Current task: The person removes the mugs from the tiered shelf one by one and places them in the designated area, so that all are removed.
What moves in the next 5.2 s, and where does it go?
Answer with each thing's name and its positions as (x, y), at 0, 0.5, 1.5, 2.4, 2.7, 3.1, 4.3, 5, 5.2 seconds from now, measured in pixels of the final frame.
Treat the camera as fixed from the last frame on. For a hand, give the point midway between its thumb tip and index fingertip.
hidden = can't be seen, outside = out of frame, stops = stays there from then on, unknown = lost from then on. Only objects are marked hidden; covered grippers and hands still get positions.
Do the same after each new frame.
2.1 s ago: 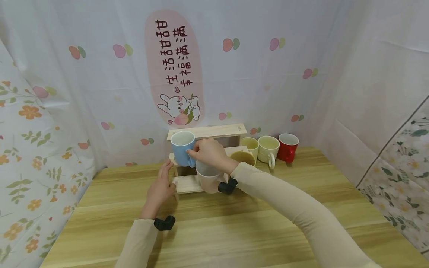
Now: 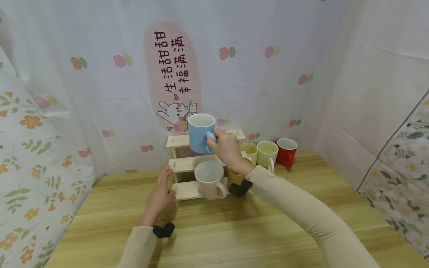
light blue mug: (201, 133) (231, 128) (265, 144) (266, 159) (265, 164) stops
right hand: (214, 140) (244, 136) (277, 152) (276, 166) (276, 171) (274, 175) (269, 179) stops

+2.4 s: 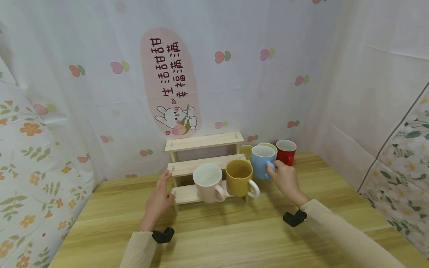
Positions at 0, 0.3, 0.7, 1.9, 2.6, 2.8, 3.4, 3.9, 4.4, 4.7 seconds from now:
right hand: (274, 168) (274, 173) (273, 177) (269, 181) (271, 179) (270, 179) (264, 181) (255, 187) stops

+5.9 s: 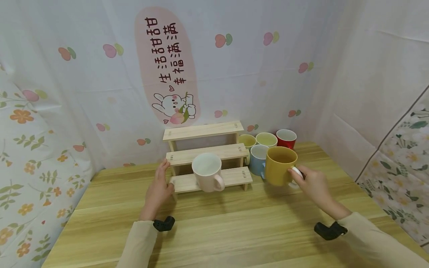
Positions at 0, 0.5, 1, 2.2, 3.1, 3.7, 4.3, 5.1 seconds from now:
mustard yellow mug with white handle: (280, 166) (292, 166) (288, 166) (286, 159) (285, 155) stops
right hand: (296, 175) (308, 175) (303, 174) (293, 170) (290, 166) (293, 165) (275, 167) (242, 170)

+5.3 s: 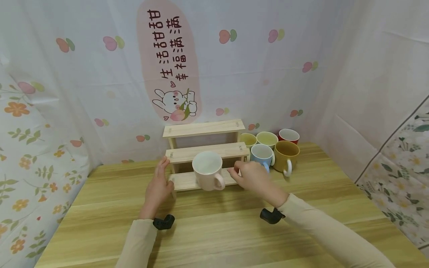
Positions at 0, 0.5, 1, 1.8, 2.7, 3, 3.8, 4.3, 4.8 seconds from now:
pale pink mug: (208, 170) (208, 170) (208, 171) (230, 176) (264, 185) (271, 187) (280, 181) (279, 176) (278, 173)
right hand: (236, 174) (220, 183) (222, 184) (247, 187) (281, 198) (289, 200) (298, 193) (295, 188) (293, 188)

